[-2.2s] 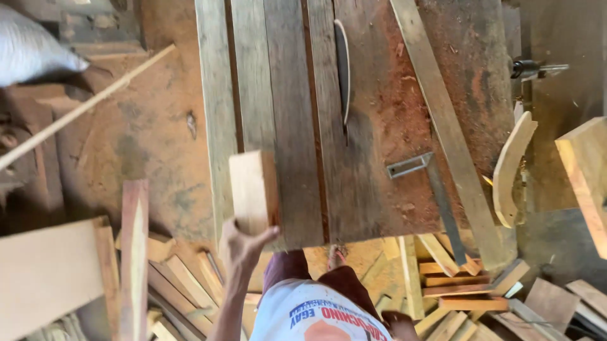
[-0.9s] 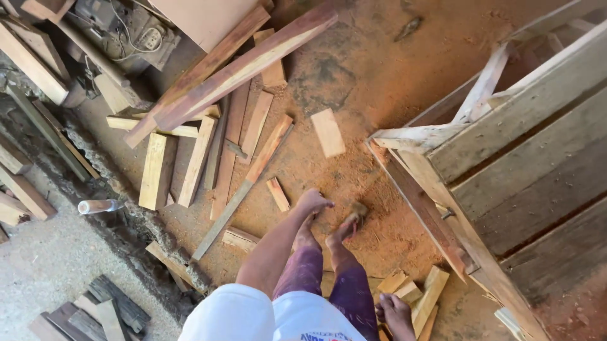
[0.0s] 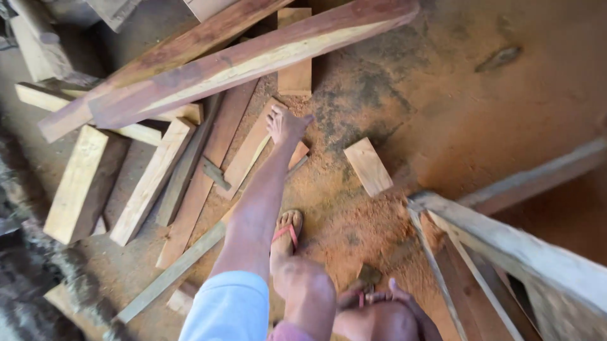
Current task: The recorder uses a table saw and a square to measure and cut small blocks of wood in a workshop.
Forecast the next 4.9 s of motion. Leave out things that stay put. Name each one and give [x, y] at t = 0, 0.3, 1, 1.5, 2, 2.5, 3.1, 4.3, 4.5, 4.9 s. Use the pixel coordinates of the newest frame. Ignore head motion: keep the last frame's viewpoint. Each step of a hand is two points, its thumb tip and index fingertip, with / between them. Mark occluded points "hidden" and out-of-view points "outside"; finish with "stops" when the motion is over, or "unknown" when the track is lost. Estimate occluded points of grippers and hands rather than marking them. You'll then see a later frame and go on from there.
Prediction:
large thick yellowish wooden block: [295, 63] [282, 71] [291, 112] outside outside outside outside outside outside outside
left hand: [313, 115]/[271, 103] [311, 100]/[264, 87] [274, 115]/[274, 113] outside outside outside outside outside outside outside

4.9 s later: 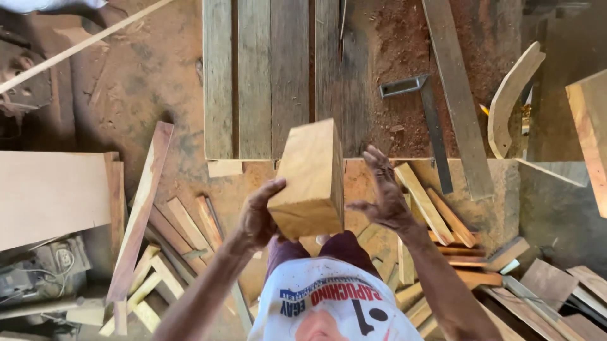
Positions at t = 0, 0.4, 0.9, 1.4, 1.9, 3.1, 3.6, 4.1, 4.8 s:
large thick yellowish wooden block: [309, 178] [321, 140] [321, 114] [297, 114] [283, 114] [326, 79] [327, 66] [331, 61] [330, 60]
left hand: [279, 182]/[291, 180] [293, 175]/[289, 154] [315, 174]/[289, 140] [296, 162]/[268, 120] [263, 152]/[262, 126] [322, 136]/[319, 81] [327, 123]/[331, 69] [333, 119]/[332, 64] [328, 117]/[334, 63]
right hand: [348, 199]/[369, 149] [328, 145]/[329, 127] [353, 158]/[356, 148] [307, 176]/[322, 150] [315, 169]/[316, 149] [342, 131]/[355, 101] [346, 124]/[357, 91] [348, 118]/[360, 85] [345, 115]/[361, 82]

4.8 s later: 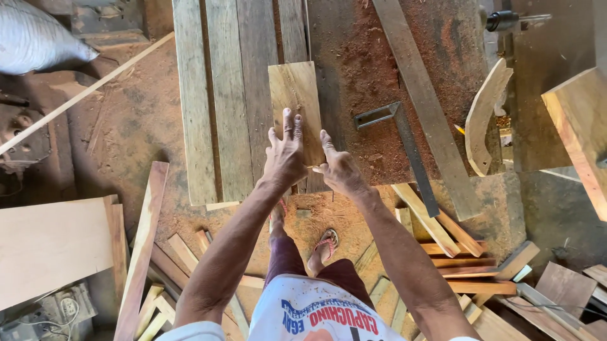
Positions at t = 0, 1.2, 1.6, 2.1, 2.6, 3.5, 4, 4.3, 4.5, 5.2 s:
large thick yellowish wooden block: [295, 111] [294, 106] [294, 104] [294, 101] [295, 97] [293, 89] [296, 88] stops
left hand: [300, 166]/[298, 115] [302, 164]/[298, 110] [300, 161]/[297, 108] [299, 157]/[297, 105] [300, 154]/[298, 101] [290, 141]/[297, 91] [292, 138]/[300, 89] [296, 136]/[299, 86] stops
right hand: [319, 161]/[328, 129] [320, 157]/[326, 124] [321, 154]/[326, 123] [324, 152]/[326, 119] [316, 146]/[326, 114] [328, 239]/[328, 240] [357, 294]/[369, 299] [366, 299]/[371, 305] [368, 304]/[369, 306] [380, 311]/[384, 315]

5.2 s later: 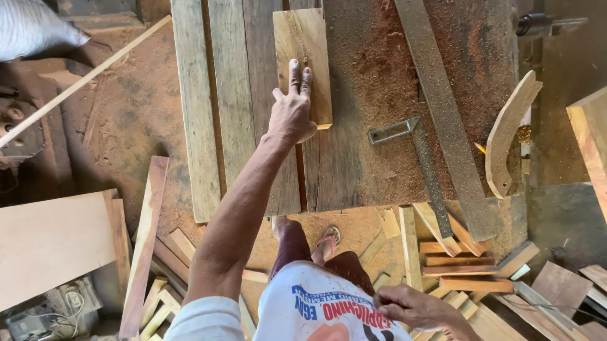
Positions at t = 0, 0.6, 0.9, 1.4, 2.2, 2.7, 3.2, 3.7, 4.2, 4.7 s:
large thick yellowish wooden block: [303, 66] [301, 60] [302, 59] [301, 55] [302, 50] [304, 46] [306, 42] [306, 40] [307, 35] [308, 27]
left hand: [299, 122]/[307, 67] [297, 116]/[306, 60] [299, 115]/[306, 59] [295, 111]/[306, 57] [300, 106]/[307, 50] [300, 102]/[307, 49] [305, 99]/[308, 45] [303, 96]/[309, 41] [302, 91]/[309, 37] [304, 82]/[310, 25]
right hand: [382, 309]/[385, 311] [386, 310]/[386, 317] [388, 314]/[388, 320] [386, 312]/[392, 322] [391, 310]/[390, 323] [383, 315]/[389, 326] [367, 299]/[371, 306] [362, 294]/[370, 303] [358, 297]/[368, 304] [357, 294]/[365, 303]

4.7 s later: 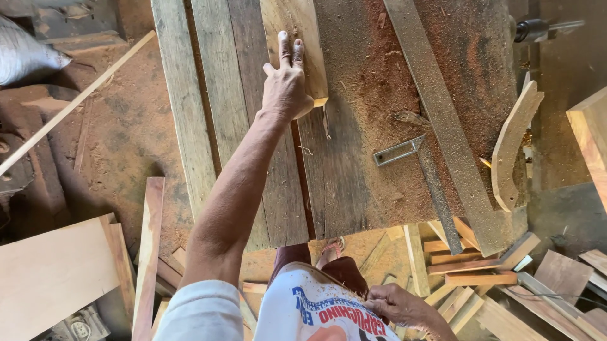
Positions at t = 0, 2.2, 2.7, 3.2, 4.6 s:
large thick yellowish wooden block: [294, 40] outside outside [220, 127] [254, 262]
left hand: [295, 95]/[295, 37] [236, 24]/outside [261, 15]/outside [217, 180]/[222, 166] [241, 304]/[261, 280]

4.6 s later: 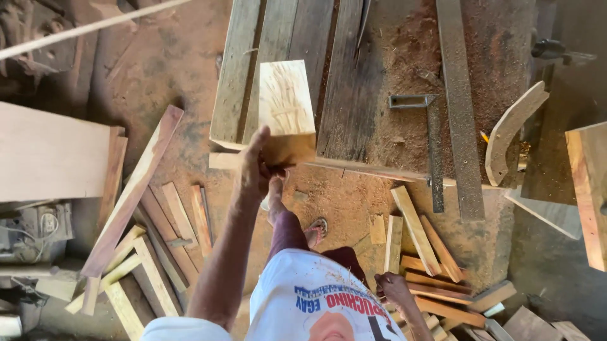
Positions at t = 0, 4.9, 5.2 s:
large thick yellowish wooden block: [286, 110] [203, 194] [203, 194]
right hand: [375, 274]/[378, 287] [330, 312]/[329, 310] [322, 315]/[320, 311]

